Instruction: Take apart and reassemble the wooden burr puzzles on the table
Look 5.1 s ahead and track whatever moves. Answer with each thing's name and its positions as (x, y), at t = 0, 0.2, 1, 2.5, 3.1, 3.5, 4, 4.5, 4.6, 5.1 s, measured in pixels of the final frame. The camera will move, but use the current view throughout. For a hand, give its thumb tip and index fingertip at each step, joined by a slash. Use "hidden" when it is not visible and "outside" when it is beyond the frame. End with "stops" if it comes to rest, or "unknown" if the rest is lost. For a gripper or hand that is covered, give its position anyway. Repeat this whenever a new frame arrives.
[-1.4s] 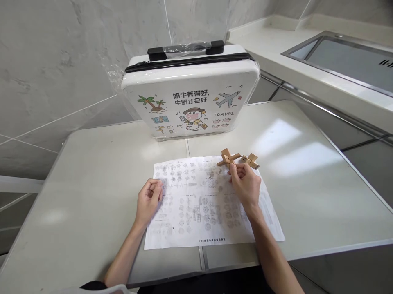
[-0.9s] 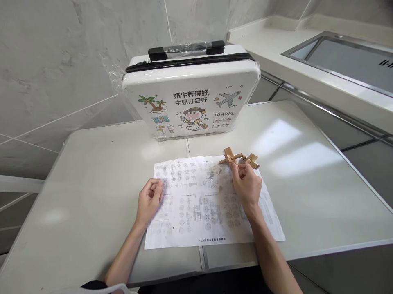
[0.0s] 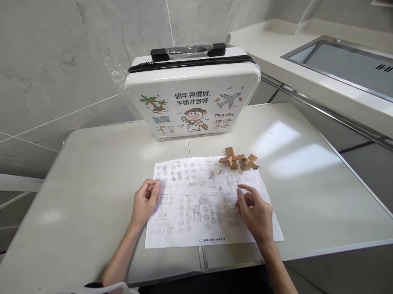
six-piece wooden burr puzzle: (249, 163) (249, 163) (249, 163) (249, 163) (248, 162) (263, 155) (194, 187) (194, 195) stops
left hand: (159, 184)/(159, 189) (152, 181)/(152, 186) (156, 181)/(155, 185) (159, 185)/(159, 189) (159, 184)/(158, 189) (159, 185)/(158, 190) (199, 204)/(196, 177) (197, 211)/(200, 185) (198, 212)/(200, 186) (201, 211)/(198, 184)
right hand: (238, 191)/(237, 189) (239, 205)/(236, 204) (237, 210)/(234, 209) (234, 211)/(232, 211) (252, 169)/(256, 171) (265, 160)/(267, 166) (200, 189)/(202, 194) (197, 202)/(198, 205) (197, 203)/(199, 205) (200, 196)/(201, 194)

